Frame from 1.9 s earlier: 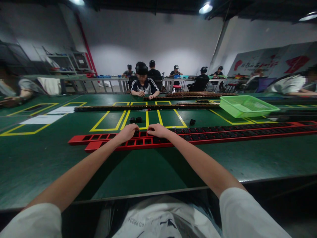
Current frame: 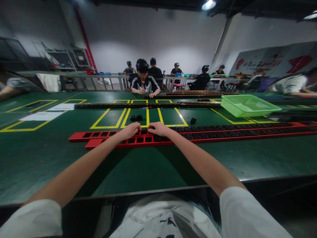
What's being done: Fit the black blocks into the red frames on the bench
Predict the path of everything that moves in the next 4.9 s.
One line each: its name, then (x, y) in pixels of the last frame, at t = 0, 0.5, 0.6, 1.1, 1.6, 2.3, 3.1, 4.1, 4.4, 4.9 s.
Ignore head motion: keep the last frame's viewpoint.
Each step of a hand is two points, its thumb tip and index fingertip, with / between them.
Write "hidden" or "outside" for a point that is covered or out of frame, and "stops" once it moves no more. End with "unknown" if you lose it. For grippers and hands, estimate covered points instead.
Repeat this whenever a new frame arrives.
left hand: (137, 129)/(140, 131) (140, 129)/(141, 132) (140, 129)/(141, 131) (141, 129)/(137, 130) (138, 124)/(137, 125) (132, 120)/(133, 123) (139, 128)/(140, 131) (140, 128)/(139, 131) (139, 128)/(139, 131) (128, 117)/(133, 121)

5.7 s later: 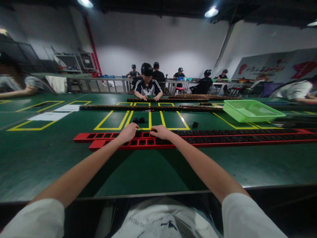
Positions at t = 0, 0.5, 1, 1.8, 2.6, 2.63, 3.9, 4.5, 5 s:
small black block: (136, 120) (136, 120) (136, 120) (132, 124) (133, 128) (134, 128) (132, 132) (132, 133) hidden
left hand: (135, 129)/(139, 129) (135, 130)/(136, 125) (135, 130)/(137, 126) (133, 127)/(134, 123) (129, 130)/(136, 125) (129, 131)/(136, 125) (130, 136)/(133, 132) (132, 137)/(136, 133) (135, 131)/(137, 132)

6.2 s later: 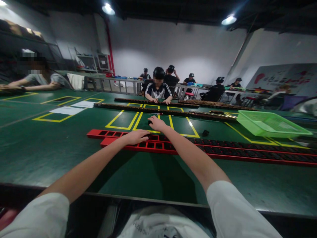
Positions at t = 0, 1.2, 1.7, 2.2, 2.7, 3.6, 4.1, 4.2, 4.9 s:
small black block: (150, 122) (158, 132) (157, 133) (156, 134) (156, 136) (154, 136) (152, 136) stops
right hand: (150, 124)/(148, 120) (158, 135)/(156, 127) (156, 136)/(153, 129) (155, 138)/(152, 132) (155, 139)/(152, 134) (155, 136)/(154, 137) (154, 138)/(153, 139) stops

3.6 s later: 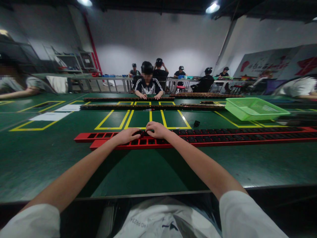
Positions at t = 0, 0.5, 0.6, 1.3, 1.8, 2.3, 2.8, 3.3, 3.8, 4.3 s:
right hand: (147, 132)/(146, 133) (146, 134)/(145, 135) (146, 134)/(144, 135) (146, 135)/(143, 135) (146, 135)/(144, 134) (147, 134)/(146, 135) (161, 119)/(167, 124) (157, 127)/(164, 133) stops

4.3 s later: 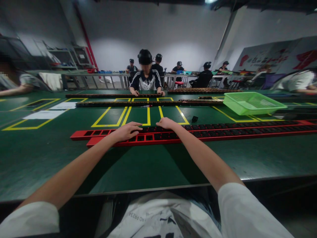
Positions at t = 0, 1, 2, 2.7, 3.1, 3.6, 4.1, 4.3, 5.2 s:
left hand: (139, 132)/(143, 130) (140, 131)/(143, 132) (139, 131)/(142, 129) (141, 133)/(147, 131) (142, 134)/(147, 131) (144, 136)/(150, 128) (145, 137)/(151, 131) (145, 137)/(151, 131) (144, 135)/(148, 127)

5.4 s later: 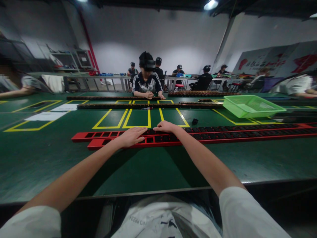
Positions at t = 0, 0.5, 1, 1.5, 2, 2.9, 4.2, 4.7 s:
left hand: (145, 138)/(148, 129) (145, 138)/(148, 130) (143, 134)/(143, 129) (143, 134)/(142, 132) (142, 133)/(142, 131) (140, 133)/(143, 127) (141, 133)/(144, 131) (142, 134)/(144, 132)

